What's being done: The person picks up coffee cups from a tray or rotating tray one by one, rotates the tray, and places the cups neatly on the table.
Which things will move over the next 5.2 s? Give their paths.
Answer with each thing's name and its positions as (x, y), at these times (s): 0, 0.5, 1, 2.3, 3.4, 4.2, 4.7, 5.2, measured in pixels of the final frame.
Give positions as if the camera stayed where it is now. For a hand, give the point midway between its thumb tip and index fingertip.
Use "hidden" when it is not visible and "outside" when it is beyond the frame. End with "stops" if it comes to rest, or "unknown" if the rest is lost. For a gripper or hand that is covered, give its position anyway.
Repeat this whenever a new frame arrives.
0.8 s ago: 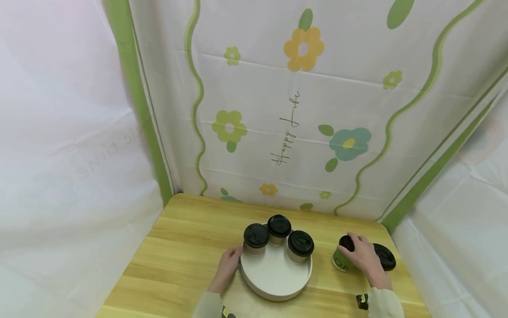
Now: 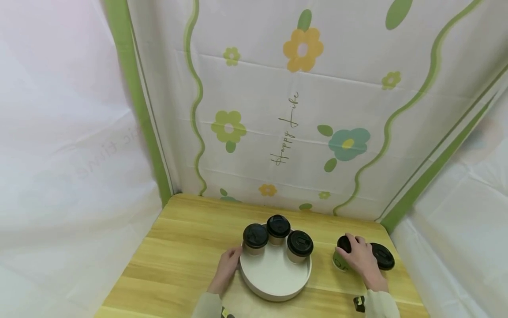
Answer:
right hand: (342, 243) (344, 241) (346, 239) (331, 237) (319, 257) (314, 262) stops

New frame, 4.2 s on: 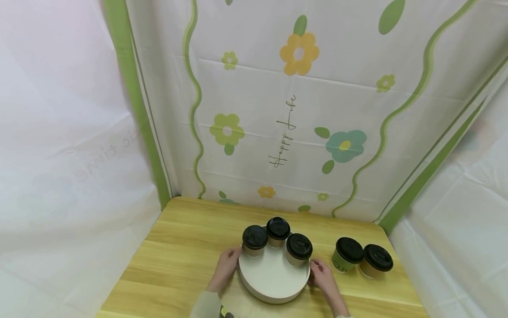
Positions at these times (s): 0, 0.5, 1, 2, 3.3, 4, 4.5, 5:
brown paper cup with black lid: (298, 250) (299, 253) (299, 252) (300, 260) (300, 262) (296, 269) stops
brown paper cup with black lid: (278, 231) (280, 232) (280, 232) (286, 236) (288, 236) (294, 242) stops
brown paper cup with black lid: (255, 240) (256, 238) (256, 238) (261, 234) (264, 233) (270, 231) stops
right hand: (312, 263) (312, 263) (312, 262) (312, 264) (312, 263) (313, 262) (320, 249) (310, 247)

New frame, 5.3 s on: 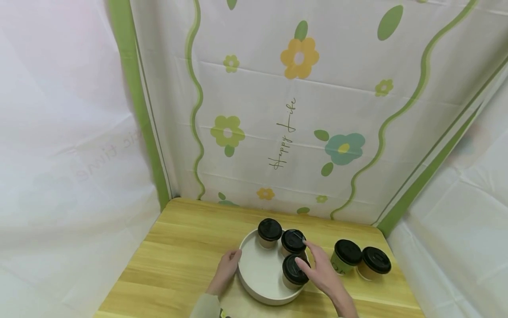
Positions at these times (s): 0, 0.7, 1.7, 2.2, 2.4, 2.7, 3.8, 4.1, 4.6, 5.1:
brown paper cup with black lid: (295, 272) (295, 272) (294, 272) (294, 271) (294, 271) (294, 270) (325, 262) (333, 262) (343, 268) (354, 275)
right hand: (300, 252) (287, 263) (286, 269) (286, 267) (287, 265) (290, 262) (327, 251) (337, 251) (348, 257) (361, 264)

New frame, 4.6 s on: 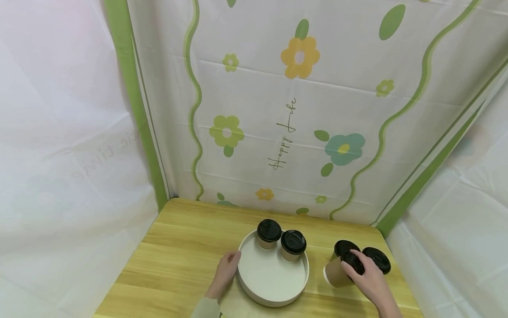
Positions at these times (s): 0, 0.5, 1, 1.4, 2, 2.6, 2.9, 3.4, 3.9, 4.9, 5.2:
brown paper cup with black lid: (343, 269) (355, 276) (364, 281) (373, 287) (382, 293) (384, 293) (384, 293) (385, 293) (385, 293) (390, 294) (390, 294)
right hand: (349, 259) (361, 265) (371, 269) (379, 275) (388, 281) (388, 281) (387, 282) (385, 282) (387, 281) (378, 262) (367, 260)

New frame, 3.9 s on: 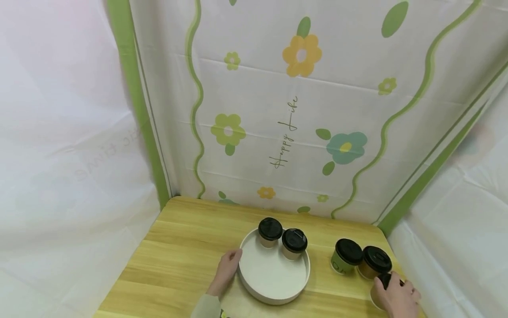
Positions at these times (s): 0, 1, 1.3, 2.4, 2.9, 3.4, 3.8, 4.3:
right hand: (388, 280) (380, 261) (368, 259) (335, 267) (320, 270) (316, 270) (312, 268) (311, 269)

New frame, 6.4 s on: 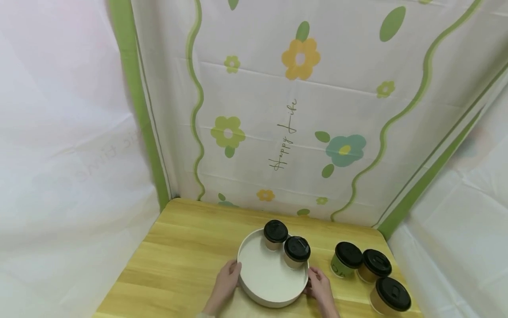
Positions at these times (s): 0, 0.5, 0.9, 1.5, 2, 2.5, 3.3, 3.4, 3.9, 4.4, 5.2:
brown paper cup with black lid: (296, 252) (298, 257) (298, 257) (299, 259) (299, 266) (295, 274) stops
brown paper cup with black lid: (275, 235) (280, 236) (280, 236) (281, 236) (287, 241) (293, 245) stops
left hand: (238, 264) (237, 257) (235, 265) (240, 270) (238, 259) (239, 250) stops
right hand: (310, 271) (310, 272) (311, 272) (311, 272) (312, 270) (312, 271) (325, 263) (327, 260) (324, 251) (309, 253) (292, 263)

